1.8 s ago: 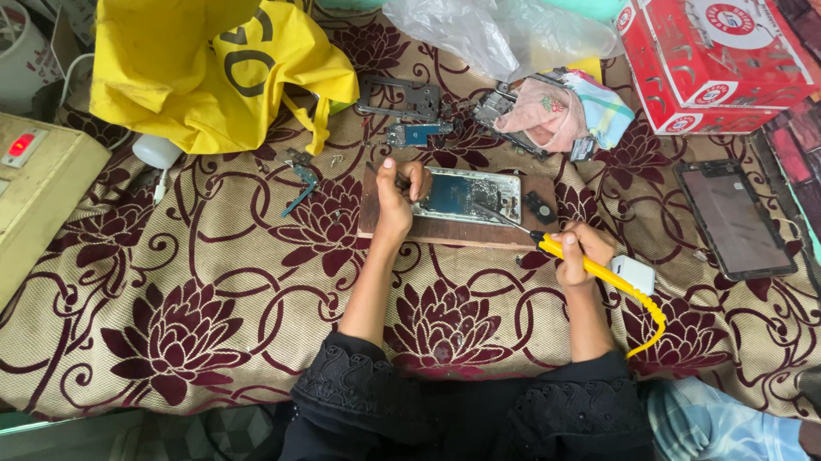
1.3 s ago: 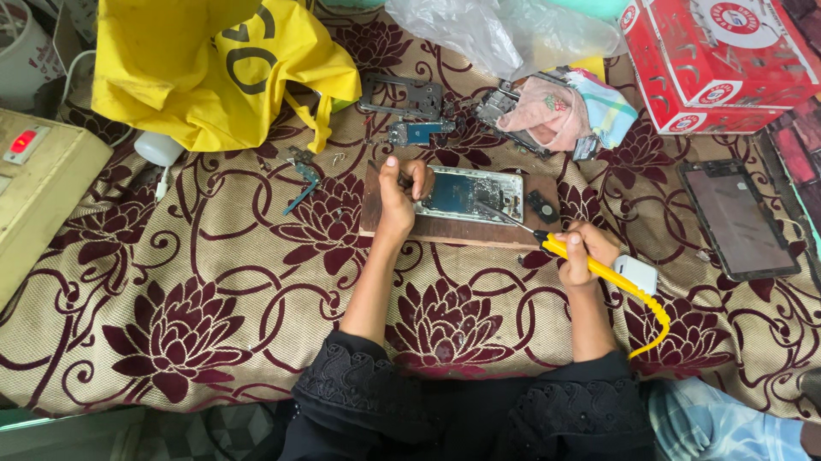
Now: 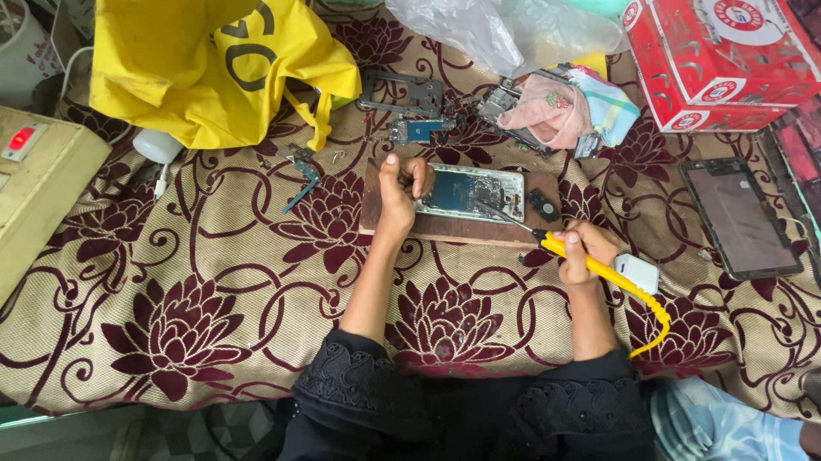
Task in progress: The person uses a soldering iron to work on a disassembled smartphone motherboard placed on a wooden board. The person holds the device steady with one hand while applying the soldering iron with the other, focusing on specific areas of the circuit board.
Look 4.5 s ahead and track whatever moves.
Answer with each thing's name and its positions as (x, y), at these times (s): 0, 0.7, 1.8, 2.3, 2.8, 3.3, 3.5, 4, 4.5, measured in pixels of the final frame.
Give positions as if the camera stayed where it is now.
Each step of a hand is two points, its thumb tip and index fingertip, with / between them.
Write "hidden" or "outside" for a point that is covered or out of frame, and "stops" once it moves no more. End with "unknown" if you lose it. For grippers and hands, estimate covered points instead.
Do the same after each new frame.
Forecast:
left hand: (388, 155)/(413, 193) (400, 160)/(419, 197) (391, 159)/(413, 195) (386, 159)/(409, 196) (390, 160)/(411, 198) (402, 167)/(418, 201) stops

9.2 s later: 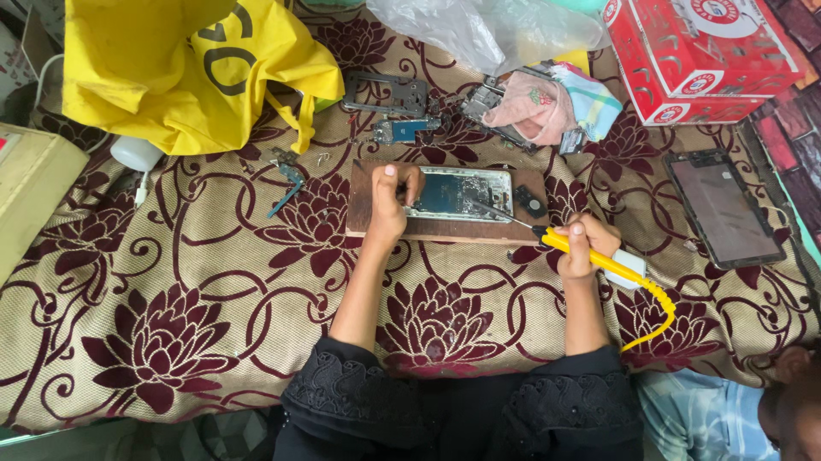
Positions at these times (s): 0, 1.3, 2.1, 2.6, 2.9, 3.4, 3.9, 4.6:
left hand: (387, 166)/(404, 202) (382, 169)/(402, 203) (391, 182)/(412, 207) (385, 170)/(409, 203) (383, 172)/(409, 202) (401, 174)/(414, 206) (426, 166)/(408, 204) (419, 171)/(406, 205)
right hand: (580, 225)/(565, 234) (584, 224)/(568, 231) (569, 217)/(564, 228) (559, 216)/(565, 230) (572, 217)/(564, 230) (565, 218)/(563, 234) (535, 229)/(556, 231) (546, 218)/(559, 228)

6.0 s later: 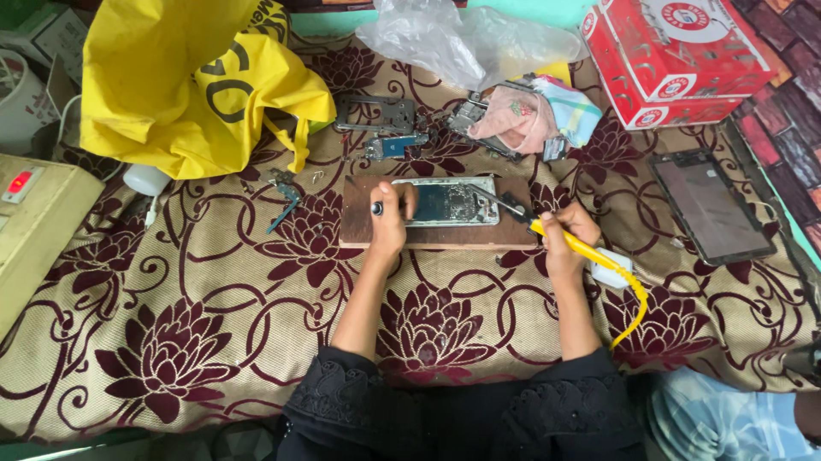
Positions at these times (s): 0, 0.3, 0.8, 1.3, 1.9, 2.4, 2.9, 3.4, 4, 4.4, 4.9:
yellow soldering iron: (557, 236) (554, 237) (543, 242) (542, 247) (542, 248) (540, 247) (573, 230) (578, 230) (578, 230) (573, 232) (551, 239)
left hand: (378, 187)/(403, 217) (379, 186)/(404, 217) (385, 190)/(407, 219) (380, 187)/(405, 219) (394, 177)/(407, 218) (396, 178)/(407, 219) (397, 178)/(419, 202) (394, 196)/(403, 196) (396, 193)/(405, 194) (398, 196)/(412, 200) (395, 193)/(408, 192)
right hand: (547, 213)/(554, 228) (544, 216)/(552, 228) (531, 223)/(543, 233) (531, 230)/(542, 239) (530, 230)/(540, 237) (529, 230)/(540, 237) (567, 207)/(570, 221) (577, 208)/(579, 214) (577, 207)/(579, 218) (571, 209)/(576, 222) (542, 219)/(548, 231)

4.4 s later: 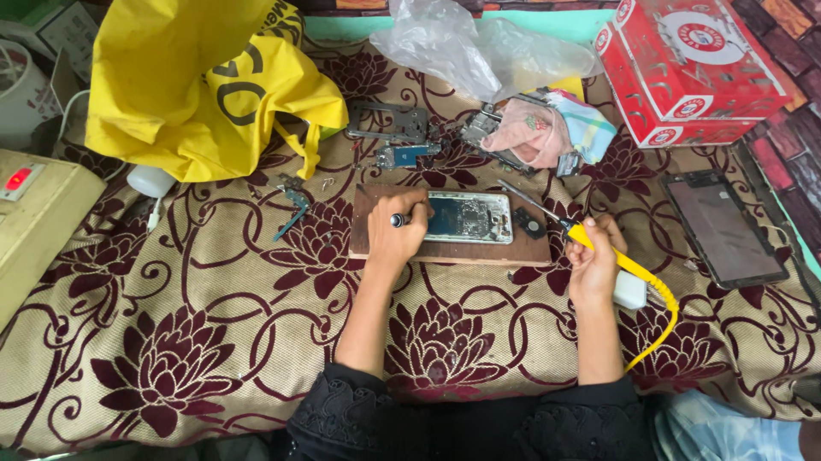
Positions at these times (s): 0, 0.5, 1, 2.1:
yellow soldering iron: (591, 243) (568, 249) (560, 249) (554, 252)
right hand: (590, 219)/(595, 233) (560, 228)/(566, 241) (549, 230)/(557, 243) (540, 236)/(551, 245)

